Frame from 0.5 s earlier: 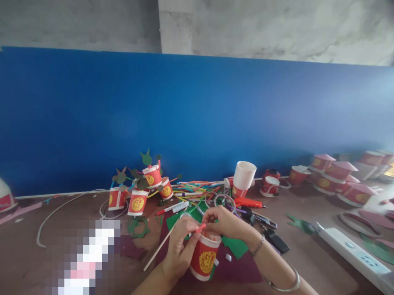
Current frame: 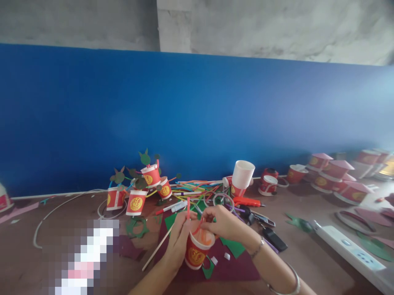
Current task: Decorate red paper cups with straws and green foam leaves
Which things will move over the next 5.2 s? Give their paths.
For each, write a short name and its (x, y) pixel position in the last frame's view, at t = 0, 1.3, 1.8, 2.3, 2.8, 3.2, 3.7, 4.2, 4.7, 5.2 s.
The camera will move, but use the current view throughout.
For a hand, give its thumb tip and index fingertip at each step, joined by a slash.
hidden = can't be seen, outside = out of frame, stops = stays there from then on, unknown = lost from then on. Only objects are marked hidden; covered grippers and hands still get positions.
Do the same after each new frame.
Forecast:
red paper cup with pink and orange straws: (198, 249) (179, 229) (187, 227) (189, 232) (192, 222) (194, 228) stops
left hand: (190, 221)/(197, 220) (164, 210)/(169, 209) (182, 210)/(185, 209) (185, 213)/(190, 212) (184, 212)/(188, 205) (182, 214)/(187, 206) (184, 217)/(189, 206) (188, 218)/(194, 211) (189, 215)/(194, 208) (190, 216)/(193, 210)
right hand: (203, 225)/(204, 228) (188, 221)/(185, 216) (198, 205)/(195, 213) (188, 217)/(186, 226) (197, 204)/(200, 217) (195, 213)/(192, 222) (193, 217)/(187, 220) (194, 220)/(192, 229) (196, 219)/(195, 226) (193, 218)/(192, 209)

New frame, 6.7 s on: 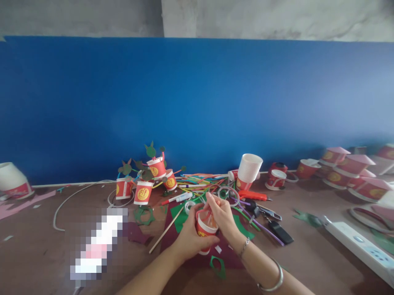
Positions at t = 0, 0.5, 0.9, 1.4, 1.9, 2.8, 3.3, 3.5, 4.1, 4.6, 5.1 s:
red paper cup with pink and orange straws: (206, 230) (211, 232) (202, 223) (191, 213) (197, 218) (191, 211) (192, 207) (190, 214) (190, 214) (178, 199) (166, 202)
left hand: (218, 241)/(206, 206) (222, 251)/(210, 214) (211, 228)/(197, 203) (199, 213)/(180, 192) (207, 224)/(187, 192) (202, 219)/(177, 191) (185, 202)/(186, 192) (186, 199)/(187, 195) (181, 199)/(182, 190) (199, 245)/(204, 235) (194, 230)/(201, 226)
right hand: (206, 193)/(206, 210) (210, 194)/(219, 213) (208, 192)/(205, 191) (204, 195)/(197, 192) (197, 207)/(198, 207) (199, 208)/(198, 187) (192, 223)/(191, 200) (192, 230)/(189, 206) (191, 228)/(188, 209) (177, 209)/(181, 200) (177, 208)/(175, 197)

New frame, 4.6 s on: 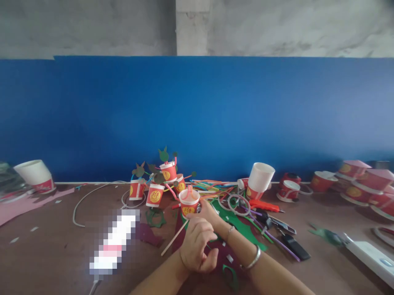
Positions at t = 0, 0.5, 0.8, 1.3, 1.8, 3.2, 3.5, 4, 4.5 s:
red paper cup with pink and orange straws: (190, 204) (178, 206) stops
green foam sheet: (235, 226) (235, 226) (235, 226) (215, 221) (223, 223) (222, 235) (221, 235) (227, 235) (227, 235)
short orange straw piece: hidden hidden (214, 224) (214, 224) (214, 224) (222, 218) (227, 216) (234, 214) (234, 214)
left hand: (213, 250)/(218, 241) (207, 235)/(214, 231) (204, 224)/(212, 230) (205, 227)/(214, 219) (198, 224)/(210, 215) (201, 251)/(204, 257) (199, 254)/(202, 260) (194, 237)/(191, 250) (190, 229)/(199, 217)
right hand: (188, 214)/(191, 205) (187, 213)/(185, 202) (213, 203)/(208, 199) (221, 204)/(216, 202) (226, 206)/(221, 207) (221, 246)/(202, 236) (223, 226)/(212, 220) (223, 230)/(215, 229) (212, 241)/(201, 230)

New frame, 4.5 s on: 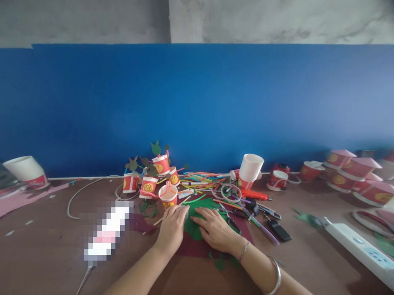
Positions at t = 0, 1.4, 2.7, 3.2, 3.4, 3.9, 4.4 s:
clear tape roll: hidden (197, 214) (196, 225) stops
left hand: (182, 217)/(190, 207) (198, 227)/(194, 222) (196, 233)/(195, 217) (195, 232)/(196, 216) (187, 226)/(195, 222) (196, 253)/(202, 257) (205, 249)/(212, 241)
right hand: (202, 228)/(192, 219) (204, 211)/(200, 220) (214, 215)/(208, 211) (234, 194)/(233, 193) (234, 194)/(233, 192) (236, 195)/(235, 194) (233, 197)/(232, 196)

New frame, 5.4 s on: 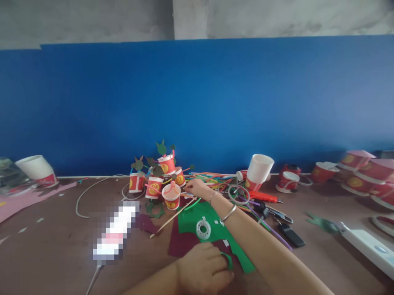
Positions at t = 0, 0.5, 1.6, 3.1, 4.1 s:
white marker with red end: hidden hidden (206, 190) (218, 200) (218, 205)
left hand: (227, 282)/(230, 276) (226, 281)/(227, 272) (206, 232)/(199, 213) (204, 237)/(203, 214) (219, 264)/(210, 228)
right hand: (187, 189)/(185, 192) (188, 189)/(185, 185) (205, 191)/(205, 191) (218, 210)/(209, 209) (216, 211)/(212, 201)

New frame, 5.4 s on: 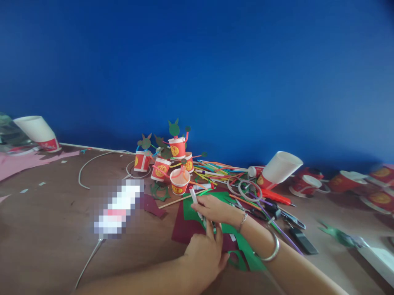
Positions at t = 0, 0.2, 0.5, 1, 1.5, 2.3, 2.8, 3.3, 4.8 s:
white marker with red end: (196, 204) (196, 202) (199, 199) (211, 196) (226, 204) (239, 241) (235, 253) (199, 262) (211, 259)
left hand: (227, 254)/(217, 223) (227, 253)/(218, 222) (225, 255)/(218, 221) (224, 253)/(217, 220) (210, 240)/(217, 219) (208, 223)/(210, 226) (212, 223)/(212, 226) (216, 222)/(218, 222) (214, 224)/(218, 223)
right hand: (193, 205)/(198, 214) (192, 204)/(198, 211) (196, 199)/(200, 208) (207, 195)/(209, 204) (220, 203)/(219, 210) (228, 232)/(225, 236) (228, 246)/(223, 246) (204, 262)/(196, 246) (213, 261)/(204, 250)

